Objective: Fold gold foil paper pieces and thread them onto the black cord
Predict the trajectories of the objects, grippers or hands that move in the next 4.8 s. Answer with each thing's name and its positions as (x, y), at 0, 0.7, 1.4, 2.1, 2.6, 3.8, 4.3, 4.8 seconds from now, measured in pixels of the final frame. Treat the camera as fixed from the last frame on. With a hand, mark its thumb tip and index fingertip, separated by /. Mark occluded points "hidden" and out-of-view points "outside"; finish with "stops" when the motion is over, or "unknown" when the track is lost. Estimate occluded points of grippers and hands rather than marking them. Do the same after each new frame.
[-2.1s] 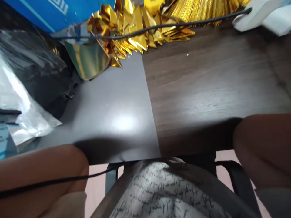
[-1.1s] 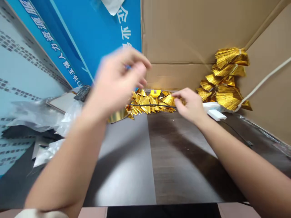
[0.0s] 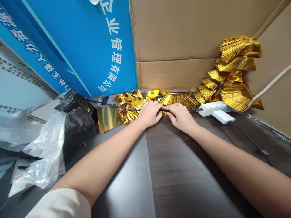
right hand: (168, 113)/(163, 110) (168, 114)/(163, 109) (169, 113)/(164, 109) (170, 112)/(165, 105) (168, 113)/(163, 105) (167, 114)/(163, 102) stops

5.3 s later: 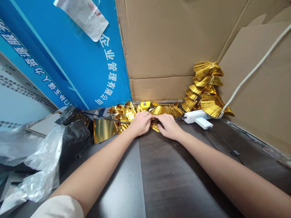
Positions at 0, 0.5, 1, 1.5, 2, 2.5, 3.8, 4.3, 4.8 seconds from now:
bunch of folded gold foil triangles: (134, 117) (134, 117) (135, 118) (136, 118) (140, 120) (142, 121) stops
left hand: (150, 120)/(153, 119) (150, 122)/(153, 120) (153, 119)/(154, 118) (150, 113)/(151, 113) (139, 109)/(142, 106) (143, 112)/(142, 109) (143, 114)/(141, 113) stops
right hand: (159, 124)/(152, 117) (153, 132)/(152, 117) (159, 135)/(155, 120) (154, 132)/(155, 118) (153, 128)/(151, 118) (144, 130)/(145, 114) (143, 126)/(143, 115) (143, 126)/(143, 115) (143, 127)/(146, 115)

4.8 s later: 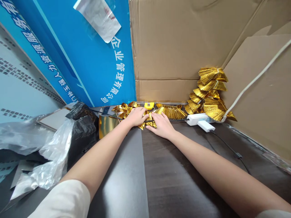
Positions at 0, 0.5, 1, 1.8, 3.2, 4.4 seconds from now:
right hand: (146, 126)/(149, 115) (143, 126)/(147, 115) (141, 129)/(148, 115) (145, 129)/(151, 115) stops

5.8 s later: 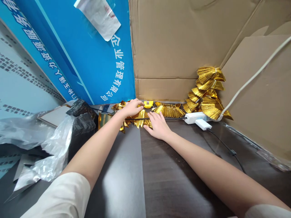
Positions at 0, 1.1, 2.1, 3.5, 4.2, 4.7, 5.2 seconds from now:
bunch of folded gold foil triangles: (139, 120) (132, 119) (132, 121) (131, 122) (131, 122) (132, 119) (131, 118)
left hand: (143, 107)/(144, 106) (133, 112)/(132, 109) (139, 113)/(137, 110) (123, 132)/(121, 131) (121, 132)/(121, 130) stops
right hand: (144, 125)/(147, 114) (137, 129)/(137, 116) (141, 128)/(137, 119) (140, 128)/(138, 118) (141, 129)/(138, 121) (126, 136)/(121, 129) (125, 137)/(122, 128)

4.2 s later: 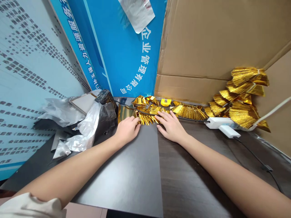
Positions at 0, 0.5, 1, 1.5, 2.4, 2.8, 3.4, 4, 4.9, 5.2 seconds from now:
right hand: (158, 124)/(155, 116) (143, 129)/(139, 121) (142, 130)/(139, 121) (142, 130)/(139, 122) (140, 130)/(139, 123) (141, 130)/(138, 123) (141, 130)/(139, 121) (141, 131)/(140, 122) (141, 131)/(137, 120) (141, 130)/(137, 120)

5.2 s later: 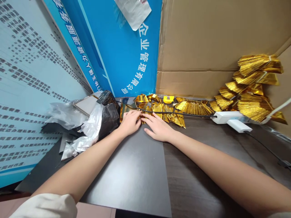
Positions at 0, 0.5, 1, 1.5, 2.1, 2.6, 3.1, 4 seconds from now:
flat gold foil sheet with pale backing: (126, 111) (126, 111) (126, 111) (126, 111) (126, 111) (126, 111) (128, 111) (158, 138)
left hand: (140, 119)/(142, 117) (139, 120)/(143, 117) (145, 124)/(143, 118) (145, 122)/(143, 117) (144, 121)/(146, 116) (136, 121)/(135, 120) (132, 116)/(131, 118) (148, 128)/(142, 128)
right hand: (144, 130)/(140, 119) (144, 129)/(141, 119) (145, 129)/(141, 118) (145, 129)/(142, 115) (147, 126)/(144, 117) (147, 126)/(144, 116) (147, 126)/(144, 116) (168, 132)/(172, 130)

